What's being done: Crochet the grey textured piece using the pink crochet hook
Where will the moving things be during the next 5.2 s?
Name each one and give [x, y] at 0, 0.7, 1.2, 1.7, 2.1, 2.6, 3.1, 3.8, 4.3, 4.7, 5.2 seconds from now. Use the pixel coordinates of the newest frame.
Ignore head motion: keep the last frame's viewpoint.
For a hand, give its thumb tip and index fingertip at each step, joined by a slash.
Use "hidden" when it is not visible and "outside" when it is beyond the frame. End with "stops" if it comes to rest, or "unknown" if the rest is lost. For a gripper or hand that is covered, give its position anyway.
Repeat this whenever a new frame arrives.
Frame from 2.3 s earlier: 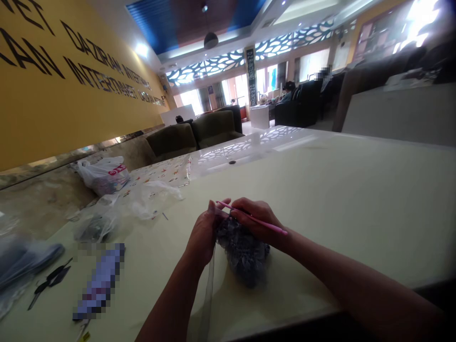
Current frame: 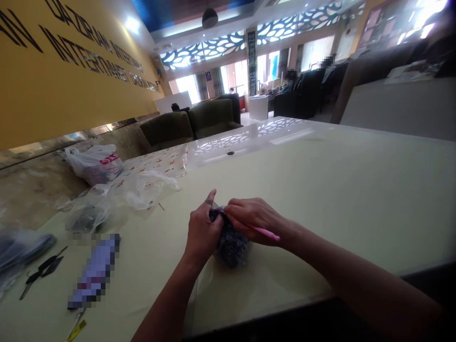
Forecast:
pink crochet hook: [251, 226] [251, 227] [250, 225] [246, 229] [258, 221] [252, 217] [255, 218] [219, 192] [236, 202] [235, 200] [240, 211]
grey textured crochet piece: [232, 241] [233, 241] [232, 239] [235, 253] [225, 247] [237, 248] [238, 249] [218, 229] [228, 236] [225, 238] [223, 237]
left hand: [222, 214]/[215, 189] [220, 214]/[218, 190] [222, 213]/[222, 201] [230, 218]/[229, 199] [220, 217]/[220, 196] [228, 215]/[227, 199] [227, 213]/[213, 189] [200, 201]/[184, 183] [217, 211]/[209, 188] [212, 204]/[201, 189] [213, 204]/[198, 182]
right hand: [232, 217]/[235, 224] [233, 216]/[234, 222] [228, 213]/[233, 219] [228, 219]/[235, 223] [233, 215]/[238, 222] [228, 211]/[232, 216] [228, 214]/[231, 219] [233, 193]/[232, 194] [231, 215]/[231, 223] [222, 221]/[221, 225] [228, 211]/[232, 216]

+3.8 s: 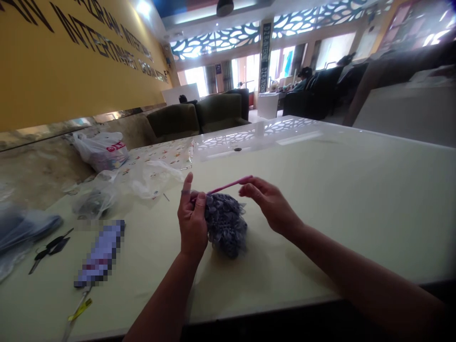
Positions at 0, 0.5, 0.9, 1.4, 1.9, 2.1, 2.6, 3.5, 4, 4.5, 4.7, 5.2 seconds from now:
pink crochet hook: [228, 186] [246, 197] [243, 196] [249, 206] [230, 205] [230, 210] [257, 214] [265, 208] [263, 213] [265, 212] [258, 217] [271, 209]
grey textured crochet piece: [225, 223] [235, 231] [232, 233] [230, 231] [233, 239] [235, 250] [216, 251] [215, 262] [218, 262] [220, 263] [221, 265] [211, 267]
left hand: [208, 194]/[192, 175] [226, 205]/[218, 181] [220, 198]/[208, 182] [221, 198]/[206, 175] [231, 207]/[207, 177] [230, 211]/[215, 181] [211, 212]/[212, 180] [213, 219]/[222, 186] [216, 219]/[213, 179] [220, 219]/[215, 180] [223, 222]/[215, 180] [213, 222]/[222, 186]
right hand: [243, 188]/[241, 190] [240, 210]/[239, 218] [230, 216]/[228, 220] [238, 206]/[240, 211] [233, 210]/[238, 214] [235, 217]/[234, 219] [243, 213]/[244, 218] [251, 207]/[256, 218] [248, 213]/[252, 223] [247, 212]/[252, 222] [243, 217]/[248, 226] [254, 212]/[256, 219]

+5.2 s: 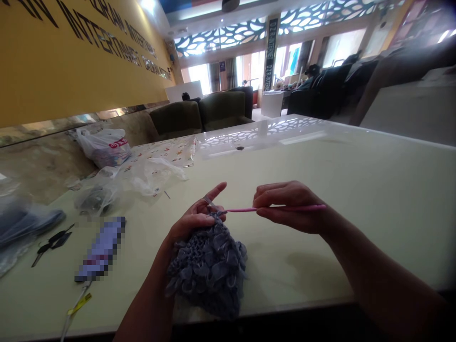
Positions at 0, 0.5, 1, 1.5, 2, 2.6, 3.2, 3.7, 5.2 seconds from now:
pink crochet hook: [274, 209] [253, 217] [263, 209] [266, 212] [271, 216] [264, 226] [253, 226] [270, 209] [242, 222]
grey textured crochet piece: [210, 266] [236, 264] [237, 250] [236, 250] [228, 251] [229, 243] [241, 259] [226, 243] [232, 261]
left hand: [213, 220]/[224, 184] [240, 219]/[228, 184] [230, 213]/[234, 201] [228, 218]/[229, 195] [222, 219]/[226, 210] [225, 210]/[226, 209] [229, 219]/[229, 192] [219, 212]/[220, 188] [232, 212]/[214, 184]
right hand: [256, 212]/[258, 219] [237, 220]/[231, 215] [245, 203]/[237, 205] [246, 211]/[236, 214] [250, 216]/[233, 220] [241, 216]/[236, 218] [236, 221]/[238, 222] [247, 211]/[246, 216] [237, 217]/[237, 222]

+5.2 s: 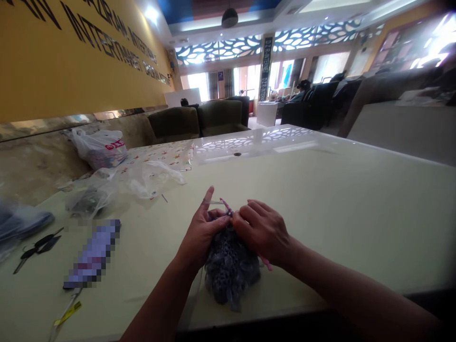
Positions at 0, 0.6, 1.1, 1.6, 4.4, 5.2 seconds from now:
pink crochet hook: [241, 226] [269, 225] [250, 226] [260, 227] hidden [254, 248]
grey textured crochet piece: [232, 265] [214, 263] [237, 266] [235, 261] [233, 265] [236, 257]
left hand: [232, 216]/[214, 188] [214, 219]/[215, 185] [237, 219]/[230, 200] [203, 197]/[215, 196] [225, 232]/[223, 194] [223, 224]/[221, 196]
right hand: [237, 221]/[236, 226] [247, 222]/[248, 230] [235, 217]/[236, 218] [242, 217]/[238, 216] unknown

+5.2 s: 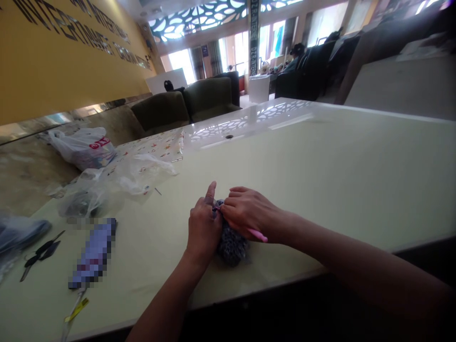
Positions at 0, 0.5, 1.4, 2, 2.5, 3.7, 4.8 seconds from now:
pink crochet hook: [248, 229] [242, 233] [242, 223] [244, 210] [245, 200] [254, 198] [245, 207]
grey textured crochet piece: [232, 239] [227, 236] [229, 231] [226, 228] [229, 224] [226, 242] [225, 241]
left hand: [217, 209]/[212, 182] [213, 205]/[209, 181] [213, 200]/[213, 198] [217, 201]/[211, 195] [205, 192]/[206, 179] [214, 201]/[214, 184] [206, 189]/[210, 188]
right hand: [226, 217]/[234, 223] [223, 215]/[229, 220] [219, 207]/[222, 211] [226, 206]/[222, 209] [227, 195]/[219, 193] [235, 202]/[225, 205] [226, 201]/[216, 200]

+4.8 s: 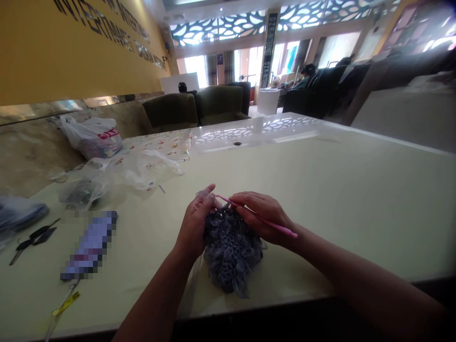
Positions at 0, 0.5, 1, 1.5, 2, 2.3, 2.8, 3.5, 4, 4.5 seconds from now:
pink crochet hook: [256, 217] [259, 213] [265, 219] [263, 227] [257, 239] [248, 239] [243, 228] [243, 229] [242, 231] [245, 225]
grey textured crochet piece: [232, 249] [235, 253] [233, 262] [233, 254] [235, 251] [234, 248] [228, 239] [228, 234] stops
left hand: [216, 193]/[219, 192] [231, 208]/[230, 203] [235, 227]/[225, 189] [224, 221]/[222, 187] [223, 216]/[219, 186] [220, 216]/[218, 187] [216, 208]/[210, 183] [216, 207]/[208, 182] [216, 207]/[208, 183] [220, 207]/[206, 183]
right hand: [237, 207]/[227, 206] [238, 206]/[227, 205] [242, 228]/[233, 230] [239, 223]/[236, 228] [234, 226]/[241, 231] [231, 230]/[238, 232] [225, 217]/[228, 222] [227, 216]/[224, 218] [226, 218]/[221, 218] [229, 215]/[223, 215]

